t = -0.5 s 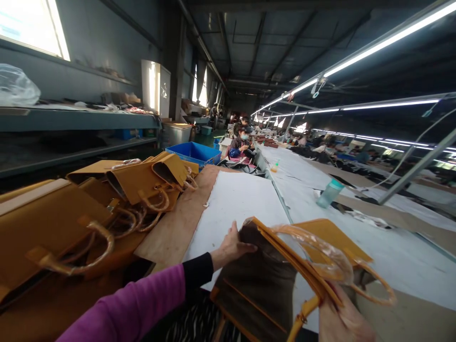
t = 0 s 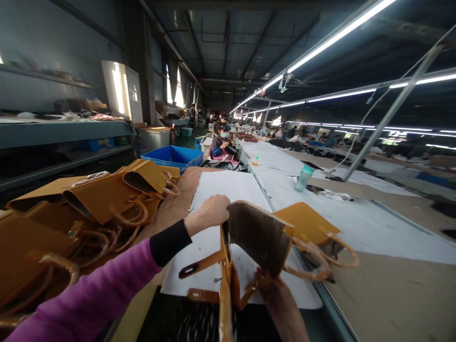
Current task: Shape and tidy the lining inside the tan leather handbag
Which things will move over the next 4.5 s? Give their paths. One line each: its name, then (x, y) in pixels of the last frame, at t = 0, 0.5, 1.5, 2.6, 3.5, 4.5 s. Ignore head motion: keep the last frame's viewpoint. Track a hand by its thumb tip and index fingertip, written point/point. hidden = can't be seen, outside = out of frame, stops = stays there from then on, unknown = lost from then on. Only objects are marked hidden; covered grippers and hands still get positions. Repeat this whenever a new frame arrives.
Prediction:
tan leather handbag with brown lining: (251, 256) (237, 258) (239, 256) (238, 255) (242, 260) (242, 260)
left hand: (223, 216)/(227, 217) (221, 217)/(235, 207) (245, 218)/(243, 221) (245, 214)/(246, 217) (241, 218)/(246, 218) (247, 216)/(248, 217)

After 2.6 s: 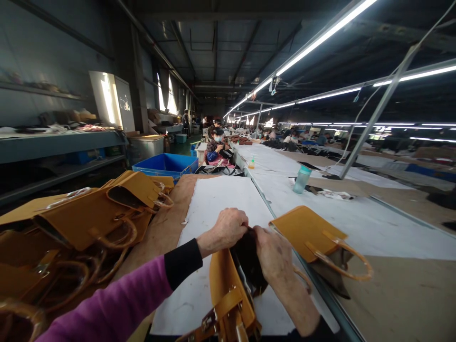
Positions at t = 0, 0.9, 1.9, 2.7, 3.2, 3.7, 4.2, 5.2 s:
tan leather handbag with brown lining: (239, 280) (243, 286) (244, 285) (249, 291) (264, 300) (263, 299) (262, 302) (252, 300)
left hand: (244, 228)/(245, 231) (239, 233)/(245, 233) (246, 230)/(247, 232) (228, 251)/(239, 236) (252, 240)/(259, 239) (259, 242)/(264, 243) (267, 242)/(271, 245) (221, 268)/(221, 263)
right hand: (259, 235)/(256, 241) (270, 247)/(274, 253) (260, 236)/(257, 236) (266, 241)/(268, 250) (283, 250)/(285, 261) (274, 244)/(273, 250) (274, 241)/(274, 251) (252, 239)/(252, 243)

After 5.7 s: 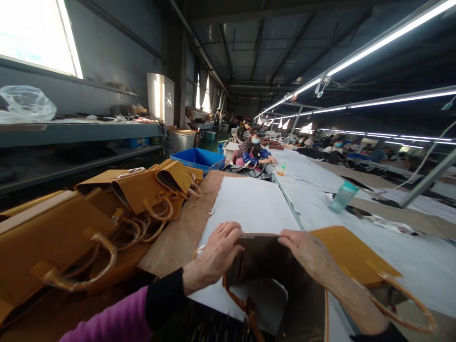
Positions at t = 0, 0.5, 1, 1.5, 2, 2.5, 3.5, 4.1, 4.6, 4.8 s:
tan leather handbag with brown lining: (276, 287) (285, 294) (287, 296) (288, 296) (291, 294) (289, 296) (289, 287) (285, 290) stops
left hand: (239, 245)/(242, 237) (257, 246)/(267, 241) (261, 242)/(268, 242) (264, 243)/(267, 246) (269, 254)/(272, 253) (264, 254)/(269, 258) (262, 238)/(263, 235) (274, 245)/(269, 242) (275, 242)/(270, 243) (278, 240)/(271, 243)
right hand: (283, 239)/(290, 252) (308, 261)/(312, 275) (309, 260)/(311, 273) (309, 257)/(309, 268) (308, 255)/(309, 264) unknown

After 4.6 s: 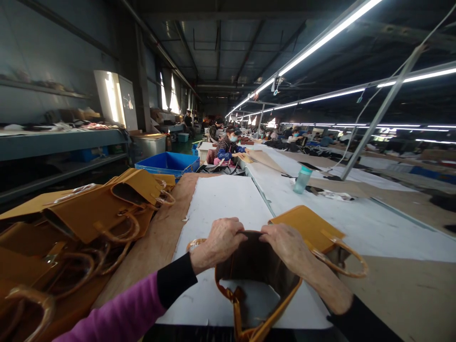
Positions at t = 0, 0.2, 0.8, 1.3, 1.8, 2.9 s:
left hand: (245, 237)/(241, 239) (247, 234)/(242, 238) (243, 238)/(242, 240) (237, 238)/(236, 240) (235, 240)/(237, 243) (235, 261)/(237, 262)
right hand: (262, 237)/(267, 244) (262, 236)/(267, 245) (255, 236)/(258, 246) (252, 238)/(257, 247) (242, 239)/(248, 250) (267, 240)/(271, 253)

